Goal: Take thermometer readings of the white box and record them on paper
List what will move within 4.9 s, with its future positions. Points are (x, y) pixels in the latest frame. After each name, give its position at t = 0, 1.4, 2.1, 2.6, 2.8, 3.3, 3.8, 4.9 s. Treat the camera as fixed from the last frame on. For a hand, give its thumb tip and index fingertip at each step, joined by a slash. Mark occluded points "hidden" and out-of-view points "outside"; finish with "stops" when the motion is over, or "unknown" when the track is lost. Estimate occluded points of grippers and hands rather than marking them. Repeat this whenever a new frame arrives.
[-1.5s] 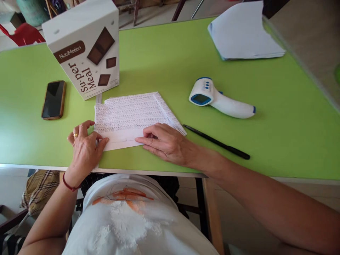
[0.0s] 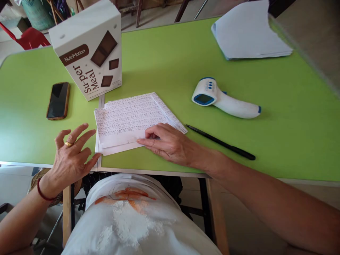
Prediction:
left hand: (99, 153)/(91, 158) (113, 137)/(111, 140) (108, 134)/(106, 136) (108, 140)/(108, 143) (105, 147)/(110, 150) (113, 139)/(110, 143) (108, 135)/(111, 130) (117, 137)/(136, 132)
right hand: (147, 144)/(138, 142) (155, 129)/(157, 132) (156, 123)/(160, 127) (160, 127)/(162, 129) (162, 130)/(163, 134) (159, 129)/(161, 132) (156, 126)/(161, 126) (135, 163)/(131, 135)

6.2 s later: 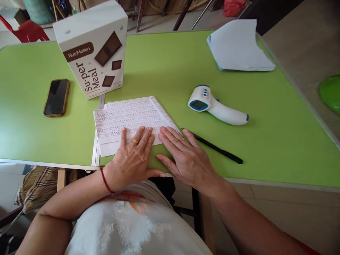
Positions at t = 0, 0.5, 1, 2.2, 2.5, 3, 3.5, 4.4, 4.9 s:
paper sheets with handwritten numbers: (132, 125) (132, 125) (132, 125) (133, 125) (133, 122) (138, 120) (135, 134) (136, 127) (130, 132)
left hand: (169, 175)/(155, 137) (119, 173)/(111, 143) (112, 147)/(113, 146) (109, 171)/(117, 157) (113, 144)/(113, 134) (121, 136)/(117, 103) (133, 160)/(115, 142) (149, 158)/(149, 137) (146, 162)/(155, 146)
right hand: (157, 155)/(156, 132) (157, 153)/(157, 134) (153, 139)/(148, 139) (159, 154)/(158, 142) (158, 148)/(157, 136) (155, 144)/(163, 129) (150, 131)/(148, 111) (148, 148)/(147, 113) (140, 147)/(134, 112)

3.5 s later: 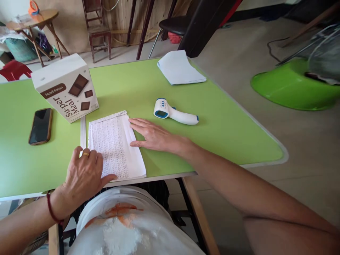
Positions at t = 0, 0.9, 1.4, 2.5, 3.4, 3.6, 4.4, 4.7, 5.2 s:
white Super Meal box: (67, 88) (67, 88) (67, 88) hidden (110, 99) (110, 100) (108, 101) (111, 102) (112, 102)
white and blue infrared thermometer: (174, 113) (174, 113) (174, 113) (174, 113) (174, 113) (174, 113) (136, 126) (123, 138) (122, 138)
left hand: (119, 174)/(100, 160) (132, 169)/(130, 150) (132, 174)/(137, 157) unknown
right hand: (131, 144)/(126, 127) (132, 160)/(125, 129) (123, 161)/(114, 130) (128, 176)/(117, 136) (127, 173)/(119, 140) (133, 168)/(125, 146) (127, 135)/(123, 124) (113, 143)/(116, 146) (113, 140)/(116, 144)

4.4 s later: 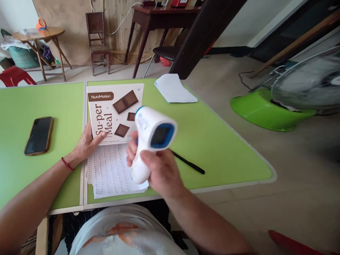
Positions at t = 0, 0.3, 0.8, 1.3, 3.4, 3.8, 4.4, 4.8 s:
white Super Meal box: (114, 113) (117, 114) (118, 114) (117, 115) hidden (108, 103) stops
white and blue infrared thermometer: (148, 142) (128, 152) (127, 152) (127, 152) (146, 137) stops
black pen: (184, 159) (184, 159) (184, 159) (184, 159) (184, 159) (183, 156) (171, 166) (160, 173)
right hand: (139, 151)/(131, 138) (119, 157)/(121, 159) (118, 153)/(120, 157) (117, 154)/(119, 157) (161, 142)/(162, 138) (180, 154)/(172, 150) unknown

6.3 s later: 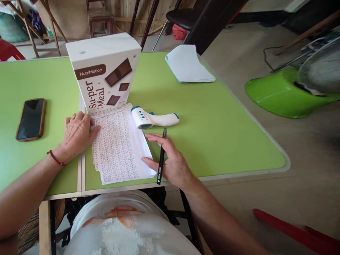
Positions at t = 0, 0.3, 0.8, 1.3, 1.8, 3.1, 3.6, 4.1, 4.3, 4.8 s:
white and blue infrared thermometer: (154, 120) (154, 120) (154, 120) (149, 115) (150, 108) stops
black pen: (162, 156) (160, 157) (167, 145) (159, 116) (181, 119) (162, 124) (162, 126) (160, 124) stops
left hand: (99, 127)/(93, 127) (110, 140)/(107, 123) (107, 141)/(103, 125) (125, 170)/(135, 147) (132, 175)/(138, 147) (132, 173)/(135, 144) stops
right hand: (144, 156)/(147, 141) (142, 158)/(145, 143) (148, 143)/(147, 134) (144, 124)/(147, 117) (167, 112)/(159, 93) (135, 126)/(137, 126) stops

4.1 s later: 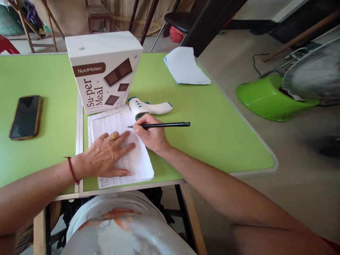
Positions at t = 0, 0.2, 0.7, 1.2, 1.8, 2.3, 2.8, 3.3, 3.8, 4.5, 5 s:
left hand: (129, 174)/(133, 145) (129, 174)/(133, 145) (129, 175)/(133, 146) (130, 175)/(133, 146) (130, 175)/(133, 146) (130, 175)/(133, 146) (130, 175)/(133, 146) (130, 174)/(133, 146) (135, 173)/(129, 147) (131, 167)/(130, 146) (131, 166)/(130, 146)

